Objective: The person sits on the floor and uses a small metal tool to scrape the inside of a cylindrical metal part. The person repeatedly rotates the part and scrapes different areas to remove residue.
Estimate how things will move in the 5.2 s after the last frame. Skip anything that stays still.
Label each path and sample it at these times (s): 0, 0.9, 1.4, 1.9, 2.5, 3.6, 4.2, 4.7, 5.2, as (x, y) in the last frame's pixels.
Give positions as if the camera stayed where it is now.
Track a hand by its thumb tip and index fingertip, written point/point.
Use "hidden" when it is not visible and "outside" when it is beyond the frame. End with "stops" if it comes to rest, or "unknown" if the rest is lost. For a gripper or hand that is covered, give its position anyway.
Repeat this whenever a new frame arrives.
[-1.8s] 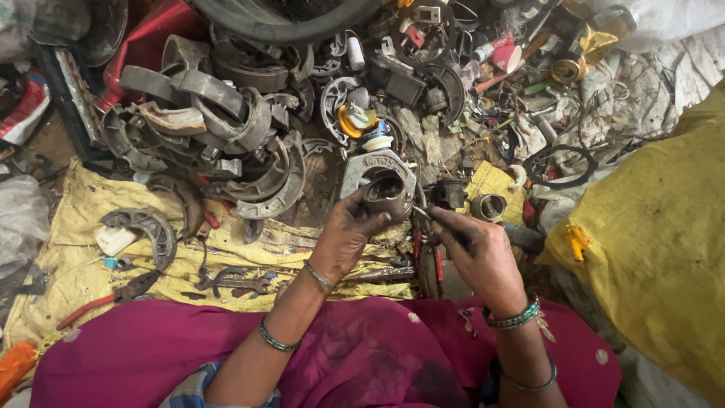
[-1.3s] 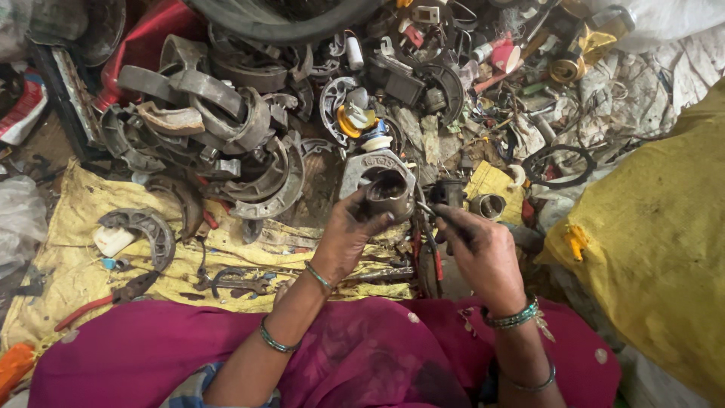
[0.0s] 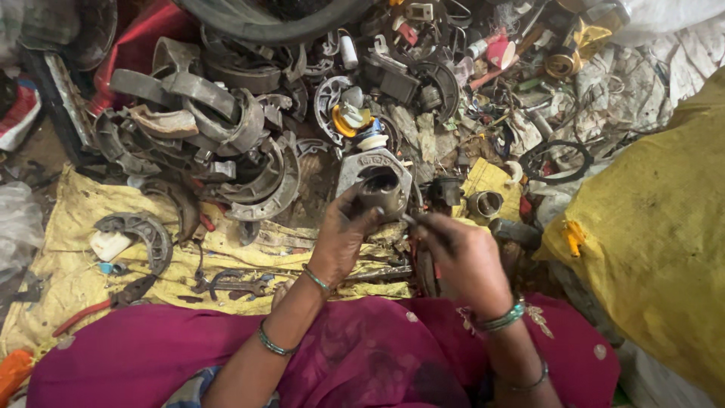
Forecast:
cylindrical metal piston: (382, 194) (410, 200) (389, 199) (386, 198) (394, 208) (395, 209) (399, 214) (394, 208) (395, 209)
small dark-handled metal scraping tool: (432, 232) (441, 256) (444, 219) (425, 231) (441, 220) stops
left hand: (379, 212)/(377, 191) (415, 230)/(394, 186) (391, 219)/(383, 186) (389, 220)/(383, 183) (394, 226)/(391, 191) (398, 231)/(391, 193) (401, 237)/(395, 198) (398, 228)/(390, 190) (399, 232)/(391, 190)
right hand: (426, 234)/(424, 219) (438, 208)/(433, 213) (434, 226)/(431, 201) (422, 236)/(417, 215) (439, 222)/(436, 202) (442, 223)/(439, 205) stops

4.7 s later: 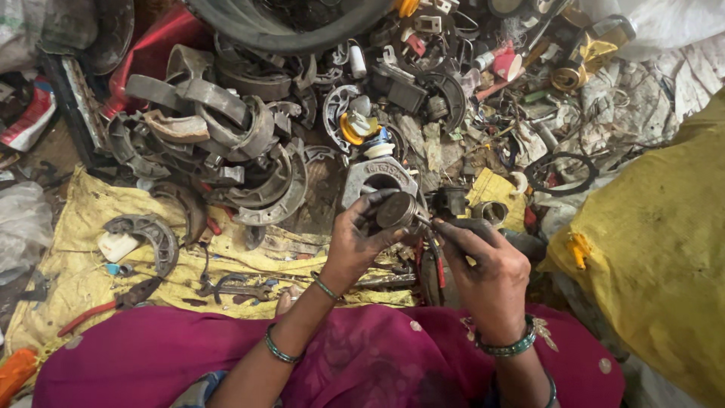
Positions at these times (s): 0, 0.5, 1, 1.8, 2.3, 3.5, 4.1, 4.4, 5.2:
cylindrical metal piston: (400, 214) (401, 215) (400, 214) (400, 215) (394, 216) (395, 214) (414, 230) (406, 220) (410, 234)
small dark-handled metal scraping tool: (443, 232) (445, 229) (443, 235) (435, 245) (437, 239) (431, 232) (441, 216) (466, 217) (453, 251)
left hand: (404, 234)/(397, 196) (405, 238)/(398, 196) (405, 235)/(397, 195) (402, 238)/(394, 199) (402, 238)/(385, 201) (405, 229)/(388, 197) (423, 256)/(410, 213) (406, 236)/(405, 200) (402, 235)/(409, 222)
right hand: (446, 239)/(440, 218) (448, 235)/(444, 215) (447, 242)/(439, 221) (433, 247)/(427, 229) (441, 243)/(434, 223) (441, 246)/(430, 221) (454, 218)/(443, 200) (463, 223)/(462, 208) (442, 248)/(445, 222)

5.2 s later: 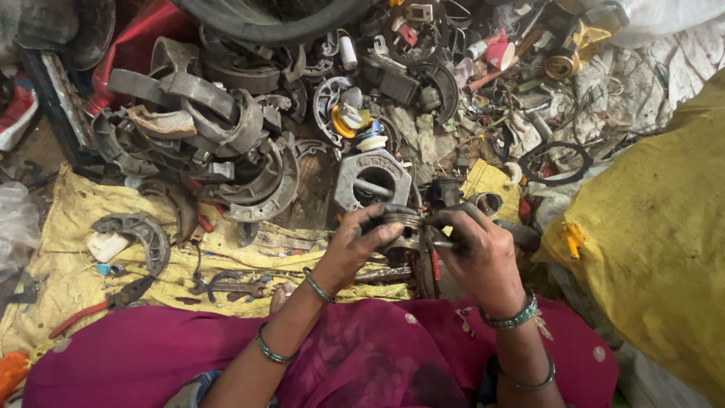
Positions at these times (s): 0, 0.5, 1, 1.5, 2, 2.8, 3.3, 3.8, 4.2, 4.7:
cylindrical metal piston: (402, 228) (401, 230) (405, 221) (392, 214) (390, 219) (397, 213) (377, 203) (379, 204) (377, 205) (367, 199)
small dark-handled metal scraping tool: (445, 244) (436, 247) (452, 232) (449, 238) (444, 238) (441, 251) (440, 226) (431, 230) (416, 230) (446, 227)
left hand: (394, 229)/(401, 216) (396, 229)/(404, 220) (402, 231)/(396, 193) (407, 224)/(393, 195) (410, 234)/(389, 195) (412, 245)/(399, 188) (394, 223)/(384, 186) (397, 229)/(380, 181) (400, 229)/(380, 181) (382, 207)/(375, 188)
right hand: (434, 240)/(437, 215) (427, 252)/(438, 219) (431, 219)/(414, 204) (425, 220)/(414, 205) (418, 227)/(409, 204) (433, 213)/(424, 223) (426, 227)/(427, 205) (430, 228)/(427, 210) (427, 234)/(416, 217) (437, 220)/(434, 199)

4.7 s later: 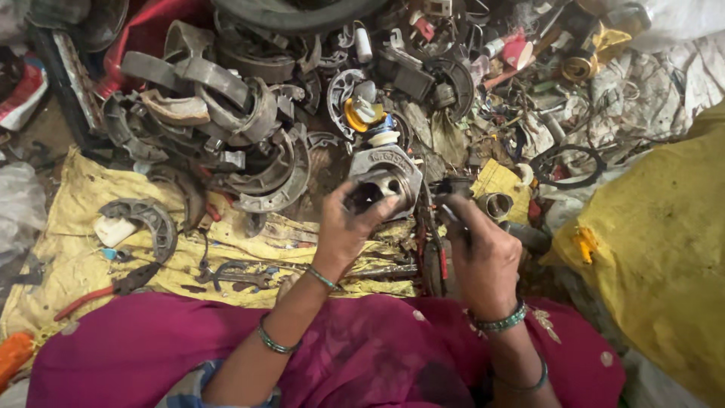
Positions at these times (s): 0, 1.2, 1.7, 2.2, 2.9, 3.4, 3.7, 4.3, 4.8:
cylindrical metal piston: (378, 194) (388, 197) (378, 191) (399, 207) (430, 199) (421, 201) (426, 202) (427, 204) (424, 208)
small dark-handled metal scraping tool: (458, 224) (431, 220) (421, 227) (458, 238) (450, 253) (443, 258) (441, 258) stops
left hand: (393, 201)/(386, 182) (406, 217)/(384, 178) (399, 211)/(374, 163) (390, 197)/(395, 183) (417, 226)/(404, 171) (409, 226)/(420, 212) (414, 222)/(412, 205) (410, 224)/(412, 204) (408, 225)/(405, 207)
right hand: (449, 216)/(447, 195) (433, 224)/(426, 202) (434, 235)/(415, 216) (436, 218)/(431, 190) (468, 203)/(441, 198) (436, 218)/(430, 210) (434, 219)/(435, 198) (455, 206)/(444, 213) (447, 213)/(435, 217)

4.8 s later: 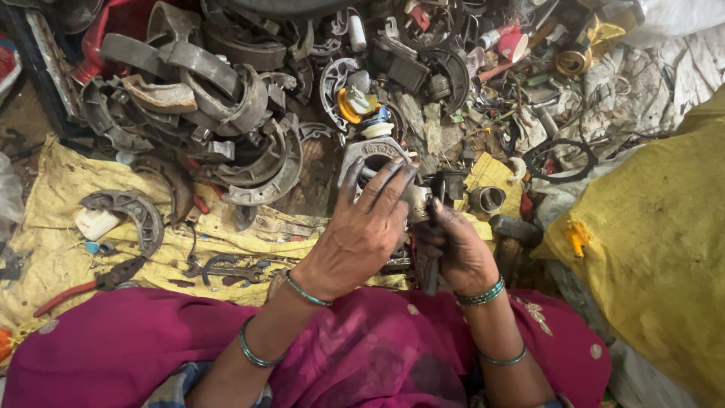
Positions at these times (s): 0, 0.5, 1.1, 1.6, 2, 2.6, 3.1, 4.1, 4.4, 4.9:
cylindrical metal piston: (417, 203) (419, 214) (436, 192) (406, 193) (404, 190) (380, 176) (388, 183) (389, 193) stops
small dark-handled metal scraping tool: (432, 258) (434, 264) (440, 261) (404, 268) (416, 264) (441, 204) (423, 215) (432, 216) (436, 213) (427, 222)
left hand: (401, 221)/(398, 202) (407, 224)/(406, 210) (410, 214)/(399, 185) (413, 210)/(392, 177) (412, 213)/(390, 172) (383, 196)/(373, 159) (391, 207)/(378, 163) (397, 218)/(383, 172) (398, 217)/(382, 172) (394, 214)/(379, 167)
right hand: (440, 208)/(428, 212) (436, 208)/(428, 215) (471, 193)/(443, 192) (432, 199)/(413, 210) (432, 204)/(419, 213) (428, 222)/(430, 187) (421, 222)/(420, 202) (426, 217)/(425, 201) (434, 220)/(431, 199) (427, 224)/(424, 206)

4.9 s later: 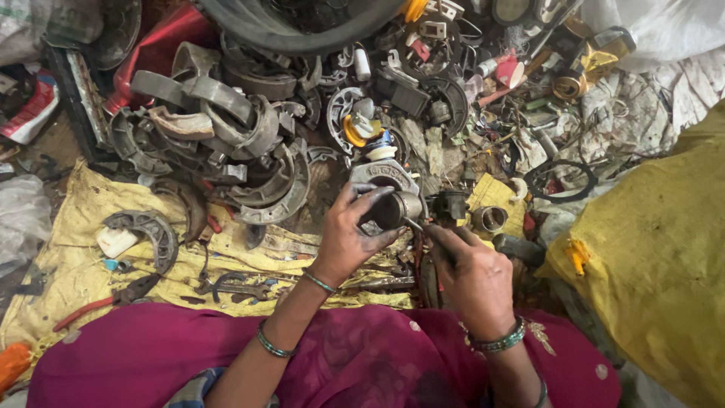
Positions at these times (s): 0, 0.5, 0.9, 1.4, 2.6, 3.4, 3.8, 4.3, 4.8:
cylindrical metal piston: (395, 210) (401, 210) (402, 209) (402, 212) (401, 212) (396, 211) (390, 213) (388, 217) (415, 227)
small dark-handled metal scraping tool: (435, 240) (450, 232) (438, 237) (438, 240) (434, 242) (429, 239) (431, 237) (441, 231) (484, 213)
left hand: (403, 233)/(388, 189) (409, 231)/(390, 190) (406, 232)/(387, 190) (409, 233)/(387, 193) (406, 233)/(386, 193) (404, 230)/(383, 196) (404, 229)/(381, 200) (415, 238)/(392, 208) (424, 254)/(404, 207)
right hand: (435, 243)/(432, 226) (446, 234)/(444, 217) (435, 242)/(438, 226) (435, 244)/(434, 227) (435, 250)/(432, 230) (433, 248)/(427, 225) (431, 247)/(426, 223) (443, 221)/(435, 205) (461, 228)/(463, 213)

